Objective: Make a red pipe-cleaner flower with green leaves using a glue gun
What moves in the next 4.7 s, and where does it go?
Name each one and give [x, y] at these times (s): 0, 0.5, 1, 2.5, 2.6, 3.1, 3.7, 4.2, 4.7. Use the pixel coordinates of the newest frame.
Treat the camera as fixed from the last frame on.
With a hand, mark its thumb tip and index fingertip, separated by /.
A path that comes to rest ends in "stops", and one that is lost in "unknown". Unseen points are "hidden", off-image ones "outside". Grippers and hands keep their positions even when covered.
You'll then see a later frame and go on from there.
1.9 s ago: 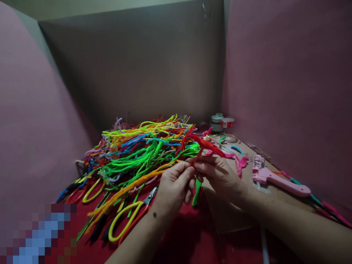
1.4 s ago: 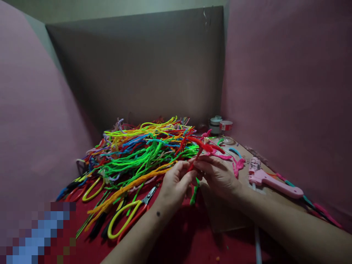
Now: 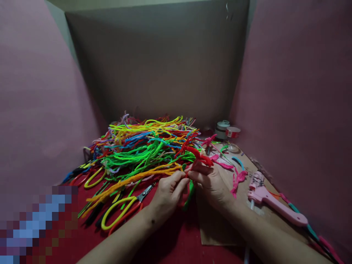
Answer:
right hand: [189, 173]/[191, 172] [189, 176]/[184, 176] [191, 175]/[189, 172] [189, 172]/[190, 176] [188, 173]/[189, 176] [190, 175]/[187, 172] [188, 175]/[189, 175] [190, 177]/[187, 171] [189, 174]/[189, 174]

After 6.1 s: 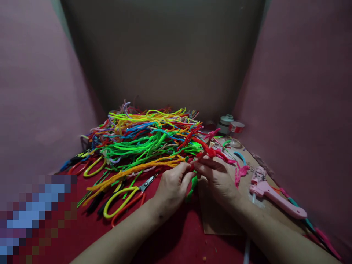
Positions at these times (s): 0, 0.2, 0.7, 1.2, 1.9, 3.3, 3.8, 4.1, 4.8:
left hand: [194, 172]/[195, 173] [192, 172]/[193, 176] [191, 175]/[192, 174] [193, 169]/[195, 177] [192, 167]/[196, 176] [192, 168]/[192, 178] [196, 173]/[197, 182] [191, 174]/[193, 174] [195, 167]/[197, 175]
right hand: [196, 164]/[195, 163] [195, 166]/[195, 165] [195, 165]/[195, 169] [194, 166]/[193, 165] [197, 169]/[196, 168] [194, 167]/[194, 169] [196, 169]/[194, 164] [194, 167]/[192, 164] [195, 168]/[189, 158]

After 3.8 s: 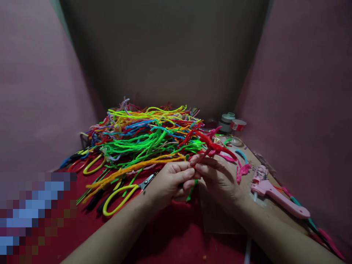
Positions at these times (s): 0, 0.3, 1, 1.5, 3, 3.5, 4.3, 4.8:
left hand: [197, 172]/[197, 182] [192, 174]/[193, 173] [196, 166]/[198, 174] [195, 168]/[202, 169] [194, 169]/[197, 175] [191, 171]/[194, 180] [195, 169]/[196, 179] [191, 169]/[193, 177]

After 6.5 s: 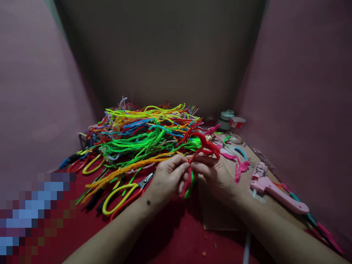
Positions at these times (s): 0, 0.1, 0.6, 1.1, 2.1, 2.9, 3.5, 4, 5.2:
left hand: [190, 164]/[192, 169] [192, 163]/[192, 170] [192, 170]/[195, 172] [190, 165]/[192, 171] [192, 169]/[192, 163] [192, 164]/[191, 170] [193, 172]/[195, 173] [193, 166]/[192, 176] [189, 172]/[191, 165]
right hand: [192, 165]/[191, 163] [193, 165]/[190, 161] [195, 162]/[197, 159] [195, 162]/[190, 161] [196, 162]/[197, 160] [195, 163]/[195, 166] [194, 163]/[194, 161] stops

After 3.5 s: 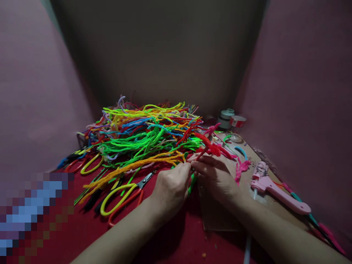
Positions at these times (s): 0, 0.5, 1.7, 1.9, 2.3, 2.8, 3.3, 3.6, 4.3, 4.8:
red pipe-cleaner flower: [209, 147] [207, 143] [208, 146] [208, 147] [207, 142] [210, 146] [209, 143] [208, 141] [206, 139] [205, 140]
left hand: [192, 173]/[195, 173] [193, 166]/[192, 177] [189, 172]/[191, 165] [187, 170]/[193, 167] [191, 162]/[192, 168] [191, 171]/[193, 175] [192, 167]/[192, 176] [192, 168]/[195, 175] [193, 167]/[196, 173] [193, 164]/[192, 174]

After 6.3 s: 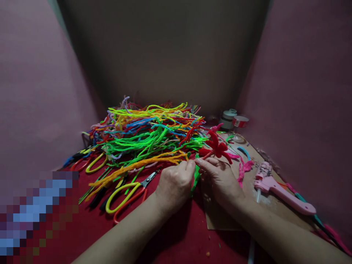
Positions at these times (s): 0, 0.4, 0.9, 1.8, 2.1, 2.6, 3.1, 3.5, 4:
red pipe-cleaner flower: [216, 148] [212, 142] [214, 141] [215, 140] [215, 141] [212, 139] [217, 145] [213, 140] [211, 138]
left hand: [190, 170]/[194, 168] [198, 163]/[196, 171] [197, 169]/[201, 175] [196, 166]/[200, 171] [196, 163]/[199, 168] [196, 168]/[199, 171] [194, 166]/[197, 172] [196, 162]/[192, 172] [195, 164]/[198, 168]
right hand: [197, 160]/[197, 165] [195, 163]/[190, 159] [198, 161]/[195, 163] [201, 157]/[194, 160] [198, 160]/[191, 164] [198, 166]/[195, 158] [196, 162]/[191, 159] [194, 165]/[193, 159] [199, 165]/[197, 158]

